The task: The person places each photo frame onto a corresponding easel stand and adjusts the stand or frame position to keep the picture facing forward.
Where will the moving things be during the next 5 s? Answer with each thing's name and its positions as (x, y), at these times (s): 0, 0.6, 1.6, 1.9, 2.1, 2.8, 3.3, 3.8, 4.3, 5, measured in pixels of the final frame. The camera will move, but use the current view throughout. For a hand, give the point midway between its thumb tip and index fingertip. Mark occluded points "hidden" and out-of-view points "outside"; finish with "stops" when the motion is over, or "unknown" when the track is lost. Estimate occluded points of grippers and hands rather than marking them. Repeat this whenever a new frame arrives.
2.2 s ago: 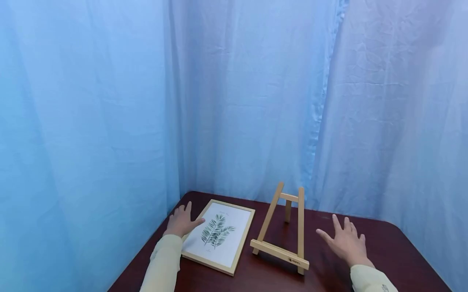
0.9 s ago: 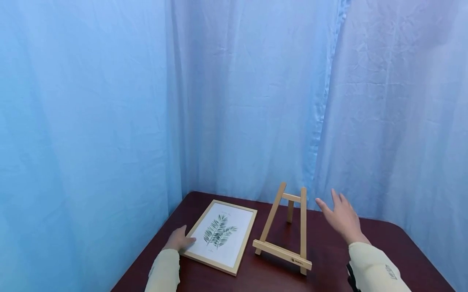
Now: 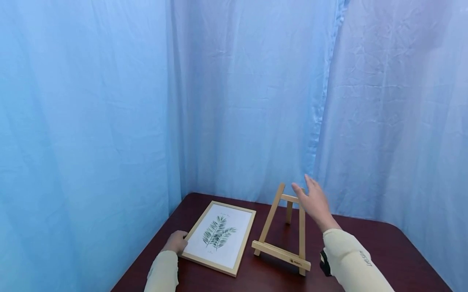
wooden photo frame with leaf print: (219, 235) (219, 235) (218, 235) (218, 235) (218, 235) (218, 235) (218, 235) (215, 233) (214, 222) (227, 202)
right hand: (302, 179) (279, 180) (248, 221) (245, 236) (243, 243) (241, 256) (240, 260) (238, 252) (238, 237) (256, 220)

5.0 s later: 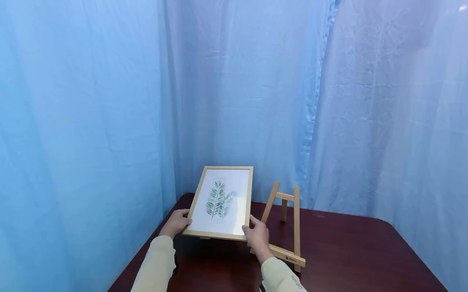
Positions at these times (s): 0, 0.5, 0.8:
wooden photo frame with leaf print: (221, 201) (227, 189) hidden
left hand: (195, 214) (202, 203) unknown
right hand: (251, 219) (259, 208) unknown

